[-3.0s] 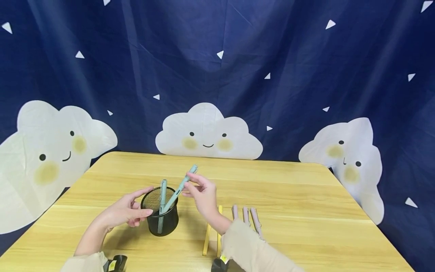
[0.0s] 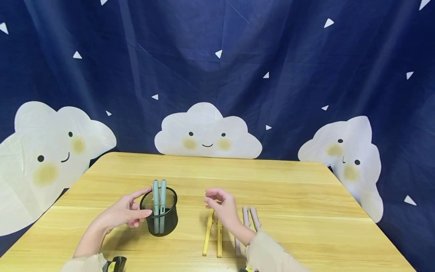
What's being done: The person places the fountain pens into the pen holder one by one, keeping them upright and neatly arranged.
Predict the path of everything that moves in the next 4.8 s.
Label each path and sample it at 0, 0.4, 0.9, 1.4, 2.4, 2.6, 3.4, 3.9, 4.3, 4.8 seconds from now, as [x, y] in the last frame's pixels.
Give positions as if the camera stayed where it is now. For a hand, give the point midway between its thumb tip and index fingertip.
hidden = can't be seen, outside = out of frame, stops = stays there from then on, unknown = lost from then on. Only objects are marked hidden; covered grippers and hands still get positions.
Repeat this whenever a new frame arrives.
lilac fountain pen: [256, 221] [256, 221] [256, 221] [256, 221] [256, 221] [256, 221] [256, 221] [256, 221] [260, 232] [261, 232]
right hand: [203, 196] [210, 198] [223, 198] [234, 200] [251, 206] [253, 208] [255, 214] [255, 216] stops

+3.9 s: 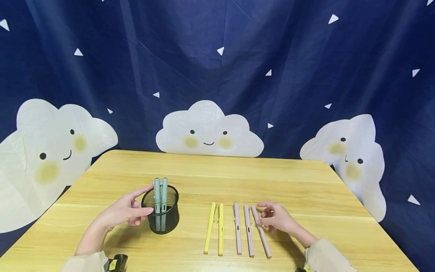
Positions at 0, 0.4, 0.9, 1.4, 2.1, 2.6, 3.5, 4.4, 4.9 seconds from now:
lilac fountain pen: [262, 231] [262, 232] [263, 231] [265, 232] [266, 228] [264, 223] [261, 217] [244, 209] [233, 204]
right hand: [257, 215] [255, 216] [255, 218] [256, 218] [259, 214] [259, 209] [255, 201] [239, 190] [230, 186]

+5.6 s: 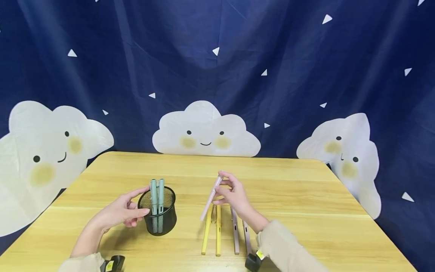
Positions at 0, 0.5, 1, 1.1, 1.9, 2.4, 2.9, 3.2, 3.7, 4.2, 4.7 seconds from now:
lilac fountain pen: [211, 199] [199, 193] [191, 186] [189, 186] [174, 191] [170, 198] [168, 204] stops
right hand: [215, 181] [206, 177] [200, 173] [199, 172] [176, 183] [169, 190] [163, 197] [164, 198] [168, 198] [181, 201] [193, 202]

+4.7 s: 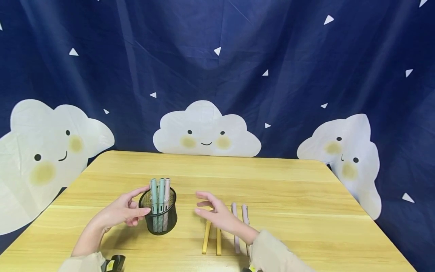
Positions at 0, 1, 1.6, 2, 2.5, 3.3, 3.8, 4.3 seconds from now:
right hand: [194, 201] [215, 202] [228, 203] [235, 204] [242, 205] [245, 211] [243, 213] [242, 214]

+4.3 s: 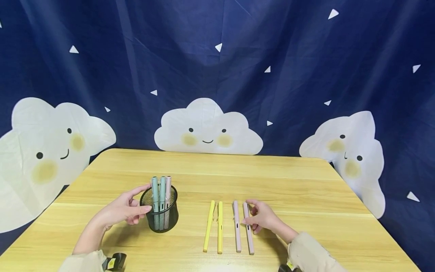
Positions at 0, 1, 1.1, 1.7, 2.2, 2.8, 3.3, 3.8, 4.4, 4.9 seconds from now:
lilac fountain pen: [248, 228] [252, 227] [252, 225] [250, 220] [246, 216] [240, 213] [228, 207] [218, 204] [209, 199] [200, 191]
right hand: [243, 212] [245, 212] [246, 211] [245, 205] [242, 201] [235, 195] [228, 189] [219, 188] [211, 184] [204, 176]

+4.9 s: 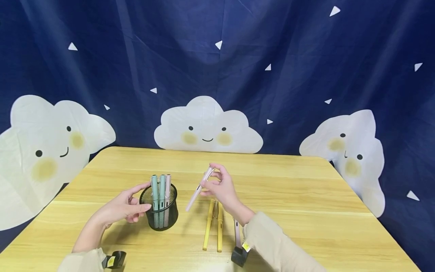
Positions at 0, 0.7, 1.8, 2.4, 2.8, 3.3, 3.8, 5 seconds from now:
lilac fountain pen: [199, 190] [188, 183] [176, 187] [172, 195] [170, 197] [167, 201] stops
right hand: [204, 175] [197, 167] [182, 173] [174, 180] [171, 182] [169, 185] [173, 185] [198, 190]

